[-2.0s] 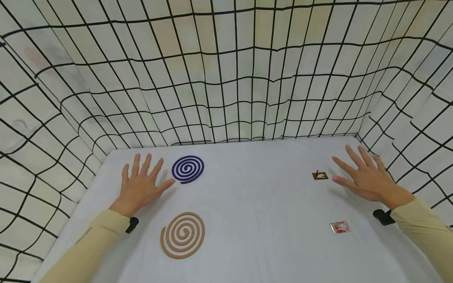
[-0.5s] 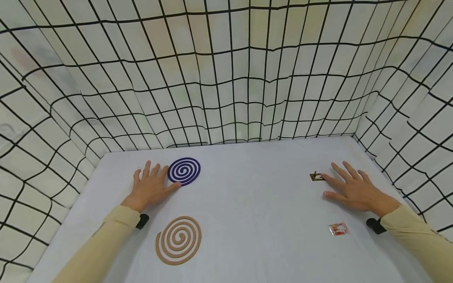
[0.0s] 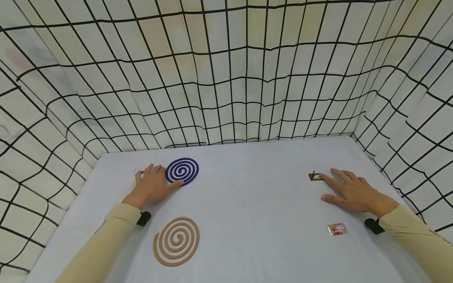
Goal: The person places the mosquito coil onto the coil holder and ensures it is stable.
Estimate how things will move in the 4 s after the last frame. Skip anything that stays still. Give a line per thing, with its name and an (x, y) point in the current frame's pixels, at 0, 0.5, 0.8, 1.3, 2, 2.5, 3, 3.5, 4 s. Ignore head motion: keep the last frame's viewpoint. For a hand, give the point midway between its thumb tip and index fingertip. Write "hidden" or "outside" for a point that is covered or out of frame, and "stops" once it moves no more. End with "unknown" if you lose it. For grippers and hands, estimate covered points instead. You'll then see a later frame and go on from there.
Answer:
left hand: (165, 175) (168, 175) (168, 174) (169, 173) (168, 169) (164, 162) (166, 164) stops

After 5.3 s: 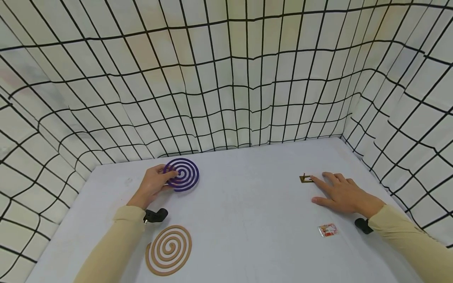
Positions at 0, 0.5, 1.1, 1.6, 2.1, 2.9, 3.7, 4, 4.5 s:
purple mosquito coil: (181, 175) (187, 173) (197, 173) (207, 172) (215, 172) (232, 171) (245, 172) (249, 173) (255, 174)
left hand: (169, 169) (175, 168) (184, 168) (193, 167) (202, 167) (218, 167) (230, 168) (235, 170) (242, 170)

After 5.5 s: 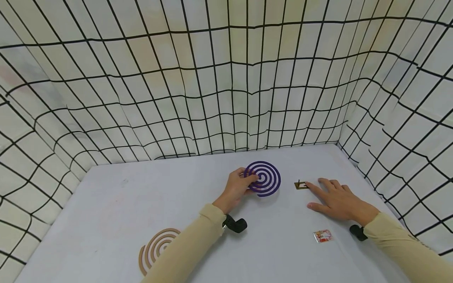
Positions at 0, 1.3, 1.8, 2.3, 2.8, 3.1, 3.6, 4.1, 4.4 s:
purple mosquito coil: (262, 178) (274, 179) (281, 180) (285, 179) (290, 179) (293, 179) (297, 180) stops
left hand: (248, 174) (259, 176) (266, 176) (270, 176) (275, 176) (278, 176) (282, 177) stops

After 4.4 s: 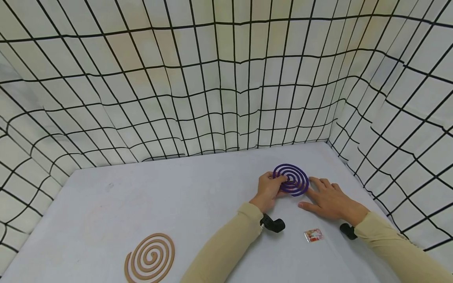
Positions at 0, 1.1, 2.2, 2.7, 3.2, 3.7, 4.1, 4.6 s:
left hand: (276, 176) (276, 176) (276, 177) (275, 177) (273, 177) (266, 176) (256, 176) (250, 177)
right hand: (290, 194) (289, 194) (289, 194) (289, 194) (289, 195) (291, 196) (296, 198) (300, 201)

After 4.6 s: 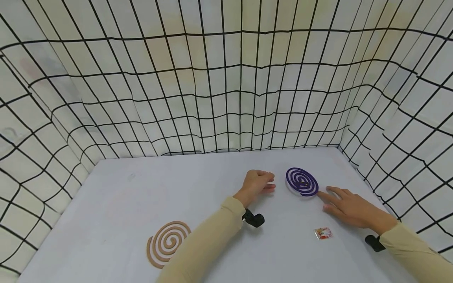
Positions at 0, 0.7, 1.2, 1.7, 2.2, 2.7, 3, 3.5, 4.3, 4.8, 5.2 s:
red and white coil holder: (323, 233) (323, 233) (323, 233) (323, 233) (323, 233) (320, 231) (318, 228) (318, 226) stops
left hand: (263, 175) (246, 180) (228, 183) (208, 181) (186, 186) (167, 200) (159, 214) (160, 229) stops
right hand: (310, 200) (315, 211) (316, 216) (319, 228) (320, 239) (318, 240) (316, 238) stops

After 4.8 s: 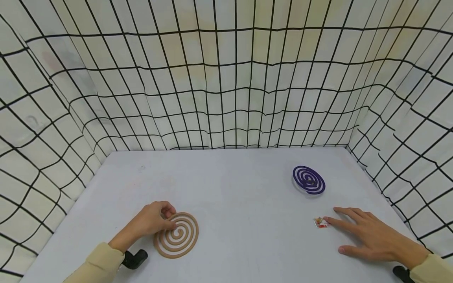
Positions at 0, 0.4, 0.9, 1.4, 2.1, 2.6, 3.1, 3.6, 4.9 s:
tan mosquito coil: (177, 234) (177, 234) (180, 232) (183, 230) (198, 221) (204, 216) (213, 211) (225, 211) (256, 207)
left hand: (168, 220) (168, 221) (172, 216) (175, 215) (182, 210) (188, 206) (196, 203) (207, 203) (238, 199)

